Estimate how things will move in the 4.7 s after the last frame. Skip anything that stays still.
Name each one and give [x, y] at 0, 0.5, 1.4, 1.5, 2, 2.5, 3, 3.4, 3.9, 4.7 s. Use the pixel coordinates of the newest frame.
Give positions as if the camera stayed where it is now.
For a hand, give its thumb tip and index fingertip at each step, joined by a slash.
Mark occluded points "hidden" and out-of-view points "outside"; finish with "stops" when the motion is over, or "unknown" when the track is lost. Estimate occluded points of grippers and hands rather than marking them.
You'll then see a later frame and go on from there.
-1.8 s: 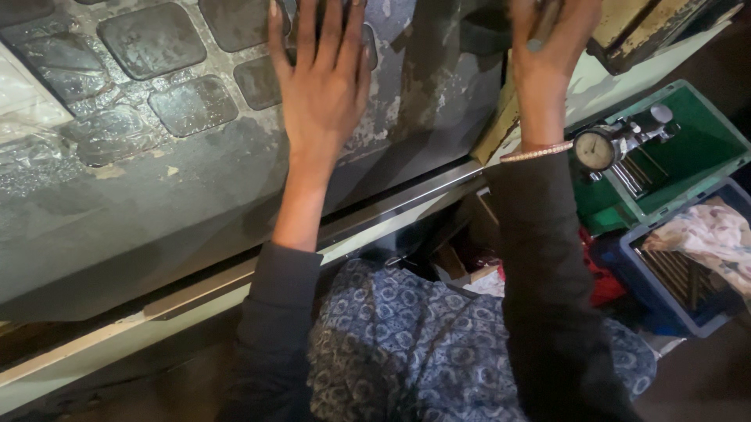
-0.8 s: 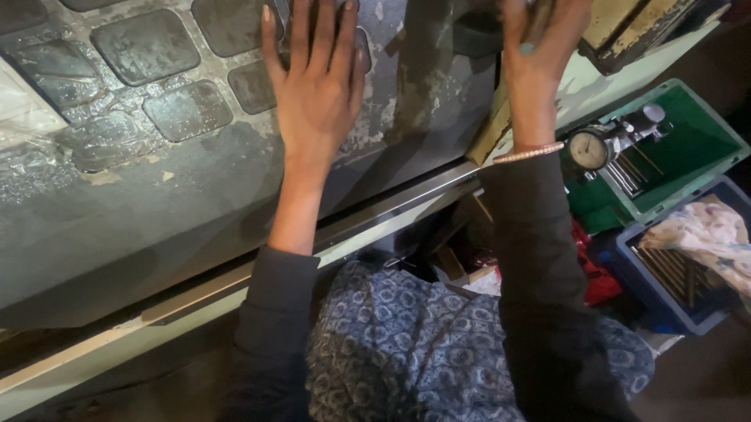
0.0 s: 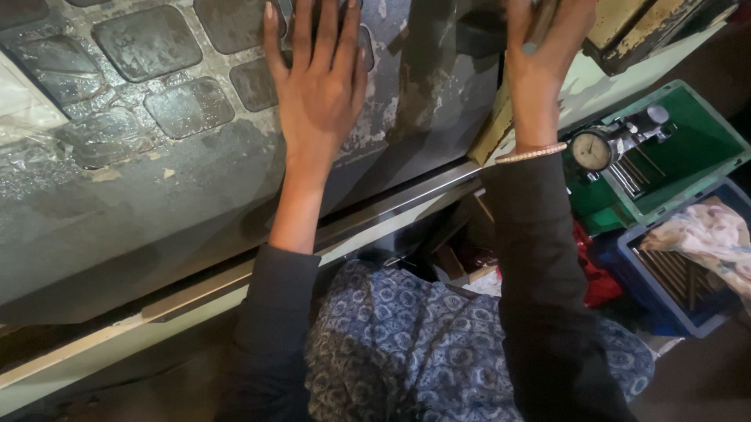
grey sliding machine door with handle: [249, 141] [249, 141] [249, 141] [249, 141] [254, 148] [237, 153] [98, 196] [44, 148] outside outside
dull metal rod: [539, 26] [539, 23] [541, 20] [542, 20] [543, 16] [483, 73] [424, 135] [375, 141] [279, 112] [179, 68]
left hand: [353, 51]/[349, 4] [353, 54]/[348, 1] [356, 56]/[350, 5] [356, 56]/[352, 9] [357, 63]/[355, 9] outside [316, 5]/outside [129, 29]/[115, 36] outside outside
right hand: [513, 11]/outside [511, 10]/outside [515, 15]/outside [514, 7]/outside outside [483, 22]/outside [419, 112]/[419, 91] [381, 113]/[358, 132] [260, 64]/[252, 78] outside/[171, 5]

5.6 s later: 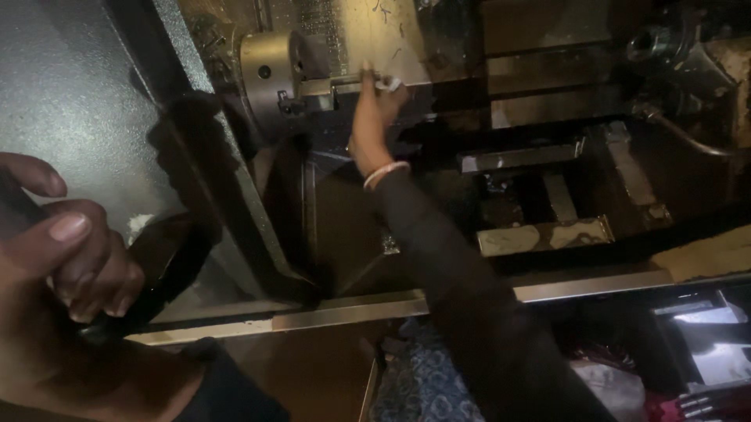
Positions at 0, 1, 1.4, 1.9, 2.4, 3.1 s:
grey sliding machine door with handle: [117, 164] [43, 222] [33, 220] [34, 216] [27, 220] [49, 275]
dull metal rod: [354, 138] [298, 87] [285, 86] [282, 81] [286, 77] [302, 122]
metal rod with shiny machined end: [366, 82] [293, 107] [273, 105] [270, 104] [281, 105] [383, 270]
left hand: [76, 211]/[64, 179] outside outside outside outside [180, 152]/[160, 131]
right hand: [361, 68]/[384, 77] [335, 70]/[337, 67] [320, 66]/[324, 62] [322, 64]/[325, 63] [326, 59]/[332, 59] [401, 159]/[413, 151]

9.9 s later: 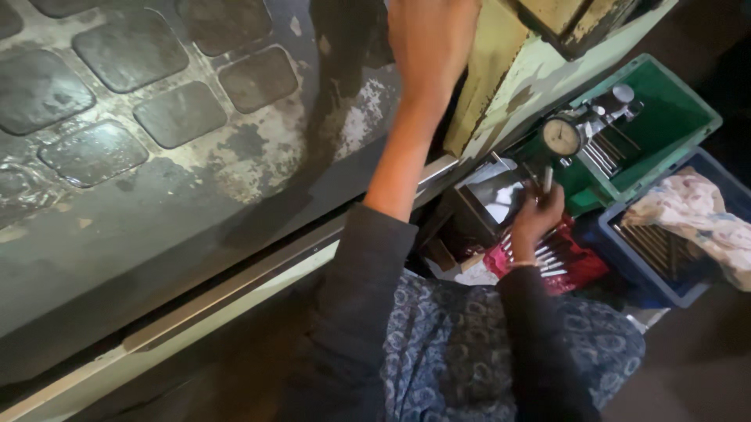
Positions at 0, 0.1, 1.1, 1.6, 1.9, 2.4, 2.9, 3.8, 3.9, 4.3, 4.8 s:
grey sliding machine door with handle: hidden [188, 175] [155, 192] stops
metal rod with shiny machined end: [546, 188] [544, 198] [451, 181] [474, 172] [452, 176] [423, 191] [423, 211] [448, 220] [461, 211] [427, 220] [408, 224]
slotted metal snap gauge: hidden hidden [415, 189] [425, 192] [415, 194] [404, 214] [396, 230] [417, 222] [413, 219] [413, 185] [419, 177]
right hand: [529, 184]/[540, 182] [524, 189]/[536, 188] [434, 184]/[433, 178] [444, 179]/[448, 166] [466, 175]/[439, 173] [430, 202]/[425, 191] [432, 219]/[429, 233] [438, 236]/[432, 231] [445, 224]/[446, 229] [434, 231]/[430, 208] [418, 241]/[422, 213]

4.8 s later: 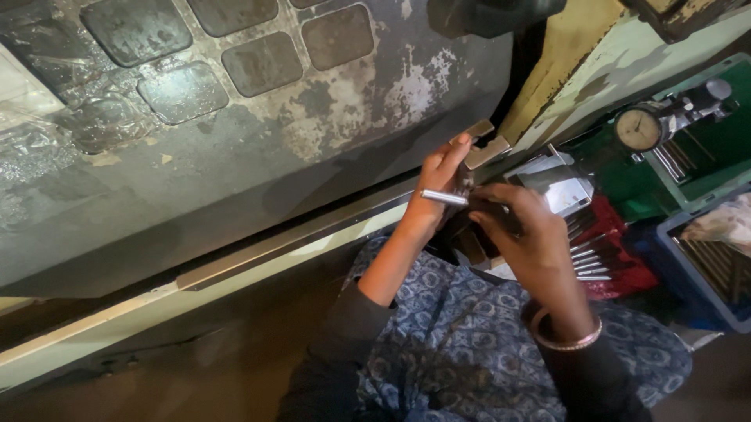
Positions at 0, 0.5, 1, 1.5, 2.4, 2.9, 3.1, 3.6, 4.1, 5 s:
metal rod with shiny machined end: [467, 203] [470, 201] [471, 206] [477, 221] [477, 250] [494, 229] [547, 198] [539, 160] [539, 193] [617, 183]
slotted metal snap gauge: [479, 158] [473, 157] [476, 164] [490, 171] [476, 173] [479, 175] [486, 191] [497, 188] [503, 200] hidden
left hand: [463, 139]/[476, 151] [461, 136]/[472, 151] [467, 142]/[477, 157] [485, 151]/[493, 158] [473, 158]/[482, 164] [467, 162]/[479, 166] [467, 162]/[480, 172] [482, 176]/[494, 180] [486, 183]/[492, 187] [537, 33]/outside
right hand: [475, 221]/[484, 192] [475, 217]/[485, 196] [469, 225]/[486, 198] [456, 240]/[489, 214] [456, 241]/[469, 233] [487, 231]/[490, 210] [519, 200]/[514, 192] [520, 170]/[524, 160] [518, 198]/[516, 194] [610, 179]/[619, 173]

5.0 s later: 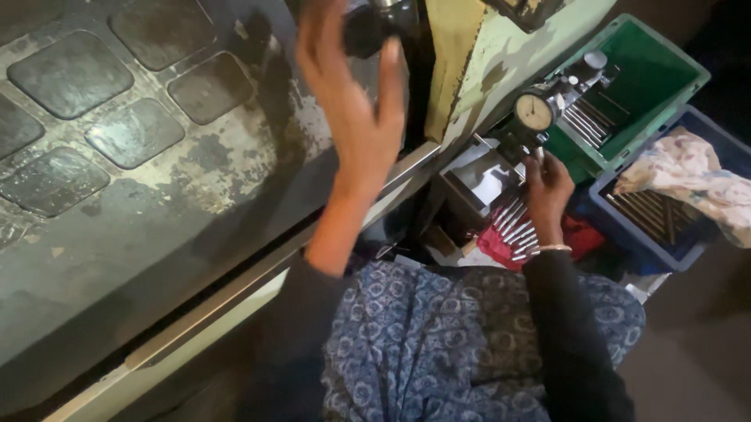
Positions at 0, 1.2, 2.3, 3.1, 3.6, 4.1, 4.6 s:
dull brownish metal rod: hidden hidden hidden [529, 221] [447, 237] [452, 200] [478, 68]
left hand: [392, 63]/[355, 30] outside outside outside outside outside [404, 45]/outside
right hand: [533, 160]/[541, 152] [562, 149]/[575, 143] [485, 218]/[520, 211] [511, 232]/[507, 232] [461, 220]/[451, 224] [418, 216]/[407, 210] [449, 20]/outside

